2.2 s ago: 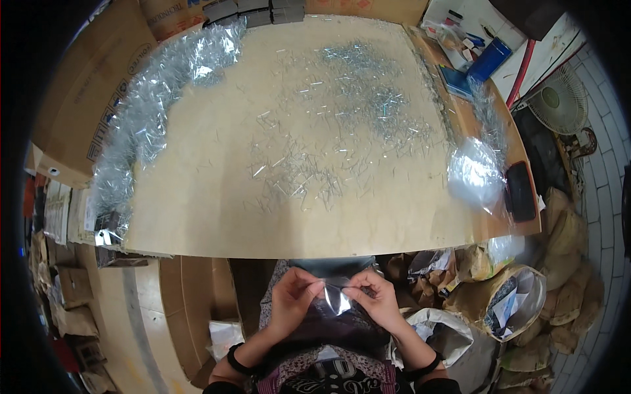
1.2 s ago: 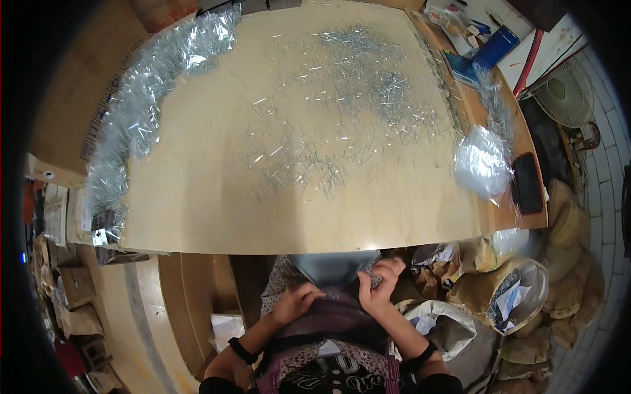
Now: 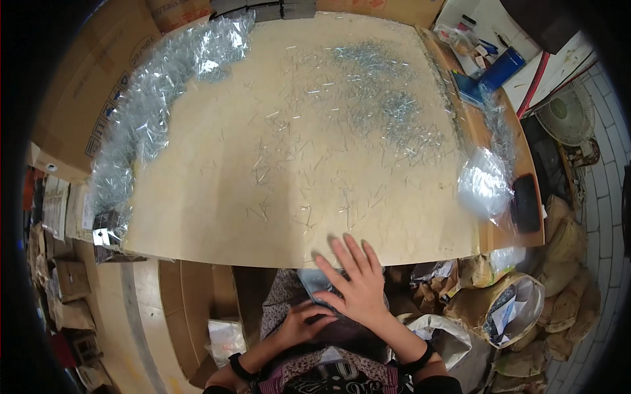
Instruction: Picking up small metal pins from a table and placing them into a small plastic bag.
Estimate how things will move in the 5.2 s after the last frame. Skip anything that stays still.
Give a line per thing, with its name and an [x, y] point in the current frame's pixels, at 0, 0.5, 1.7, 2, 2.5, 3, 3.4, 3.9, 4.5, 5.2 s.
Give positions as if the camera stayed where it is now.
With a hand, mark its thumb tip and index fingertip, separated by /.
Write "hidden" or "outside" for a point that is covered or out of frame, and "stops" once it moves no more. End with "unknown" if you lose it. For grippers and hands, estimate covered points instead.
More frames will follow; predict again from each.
small clear plastic bag: [340, 313] [341, 315] [335, 313] [201, 246] [122, 219] stops
small clear plastic bag: hidden hidden hidden hidden [491, 196] [340, 293] [341, 297] [341, 319] [337, 303] [340, 304]
bunch of small metal pins: hidden hidden hidden hidden hidden [401, 110] [401, 110] [401, 110] [401, 110] [395, 137]
left hand: [331, 320]/[332, 312] [331, 314]/[331, 310] [326, 320]/[329, 314] [183, 251]/[187, 248] [116, 218]/[105, 215] [328, 277]/[331, 262] [335, 299]/[334, 280] [328, 322]/[320, 315] [321, 308]/[326, 301] [329, 305]/[331, 299]
right hand: [318, 294]/[321, 259] [341, 264]/[347, 234] [347, 318]/[341, 309] [458, 245]/[459, 232] [488, 212]/[491, 203] [347, 291]/[350, 273] [352, 301]/[353, 302] [353, 319]/[353, 314] [371, 228]/[382, 200] [390, 143]/[405, 129]

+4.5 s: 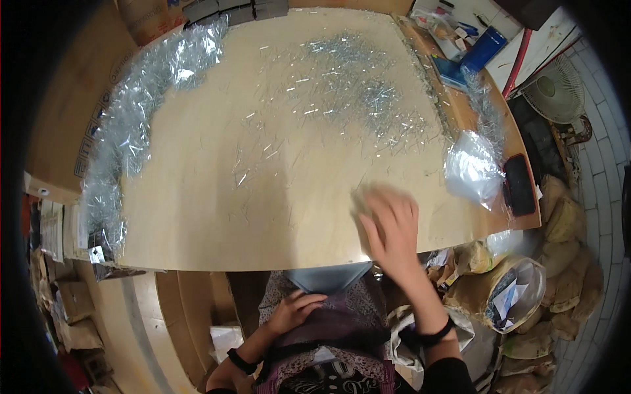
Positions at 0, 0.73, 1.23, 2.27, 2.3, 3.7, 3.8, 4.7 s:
small clear plastic bag: [333, 300] [335, 302] [335, 303] [341, 317] [341, 317] [336, 313] [337, 312] [220, 255]
bunch of small metal pins: [380, 98] [378, 126] [361, 172] [345, 303] [344, 303] [339, 302] [339, 301] hidden
left hand: [317, 306]/[322, 299] [325, 303]/[326, 297] [324, 302]/[325, 297] [329, 319]/[329, 313] [330, 318]/[329, 313] [329, 314]/[329, 310] [330, 313]/[329, 308] [195, 256]/[196, 256]
right hand: [360, 223]/[369, 193] [375, 133]/[389, 118] [350, 188]/[384, 143] [359, 300]/[356, 290] [361, 299]/[362, 289] [347, 315]/[344, 298] [349, 314]/[346, 299] [323, 146]/[326, 116]

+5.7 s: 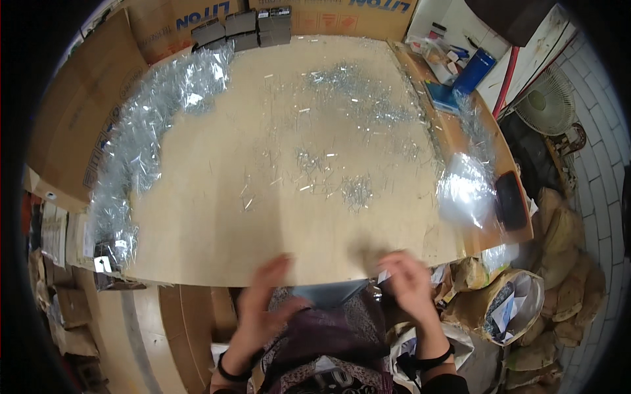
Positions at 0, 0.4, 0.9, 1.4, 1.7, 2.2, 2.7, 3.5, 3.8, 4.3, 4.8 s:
small clear plastic bag: [380, 277] [343, 312] [333, 330] [340, 341] [333, 333] [330, 319] [334, 317] [334, 318] [336, 326] [338, 332] [332, 329]
bunch of small metal pins: [357, 190] [357, 190] [357, 190] [357, 190] [357, 190] [357, 190] [363, 189] [337, 214] [320, 253] [338, 321] hidden
left hand: [299, 290]/[290, 261] [332, 299]/[326, 286] [323, 333]/[311, 329] [334, 339]/[337, 335] [323, 326]/[324, 328] [315, 319]/[312, 312] [323, 319]/[325, 312] [322, 319]/[323, 315] [324, 326]/[324, 319] stops
right hand: [386, 266]/[380, 263] [353, 303]/[353, 302] [345, 326]/[353, 324] [351, 334]/[353, 333] [341, 329]/[345, 327] [340, 313]/[346, 309] [365, 193]/[374, 183] [347, 215]/[338, 189] [306, 289]/[299, 250] [360, 311]/[361, 304] [340, 337]/[335, 320]

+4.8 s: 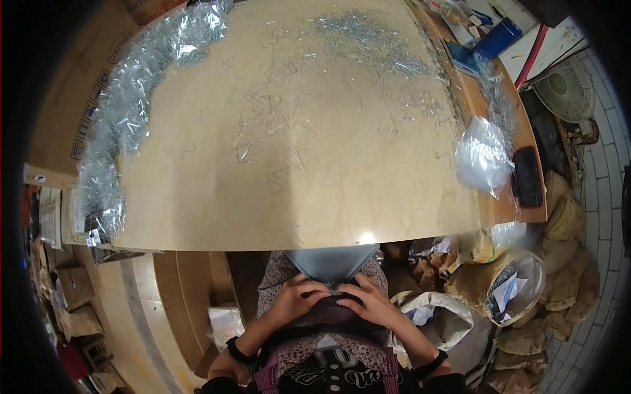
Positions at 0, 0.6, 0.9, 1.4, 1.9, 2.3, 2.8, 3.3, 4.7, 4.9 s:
small clear plastic bag: [333, 296] [285, 265] [143, 202] [113, 211] stops
small clear plastic bag: hidden hidden hidden [486, 165] [341, 281] [337, 288] [339, 306] [335, 289] hidden [340, 302]
bunch of small metal pins: hidden hidden hidden hidden [404, 109] [404, 109] [404, 109] [404, 109] [329, 239] [332, 264]
left hand: [325, 296]/[325, 291] [263, 279]/[263, 276] [131, 212]/[133, 206] [124, 216]/[115, 205] [331, 275]/[330, 252] [335, 295]/[331, 270] [331, 300]/[327, 295] [315, 288]/[316, 282] [329, 304]/[329, 294] [330, 306]/[328, 297]
right hand: [341, 305]/[336, 287] [368, 230]/[367, 208] [394, 116]/[404, 89] [485, 178]/[483, 169] [347, 277]/[344, 261] [344, 281]/[345, 280] [345, 299]/[344, 297] [367, 266]/[382, 258] [308, 277]/[310, 233] [343, 288]/[329, 271]

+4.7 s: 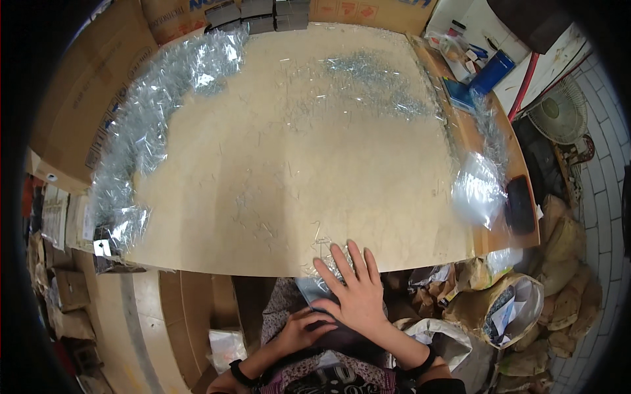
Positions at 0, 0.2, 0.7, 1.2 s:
bunch of small metal pins: [333, 268] [336, 291] [334, 309] [338, 310]
right hand: [314, 302]/[316, 262] [345, 313]/[333, 297] [347, 304]/[350, 289] [363, 309]/[362, 297]

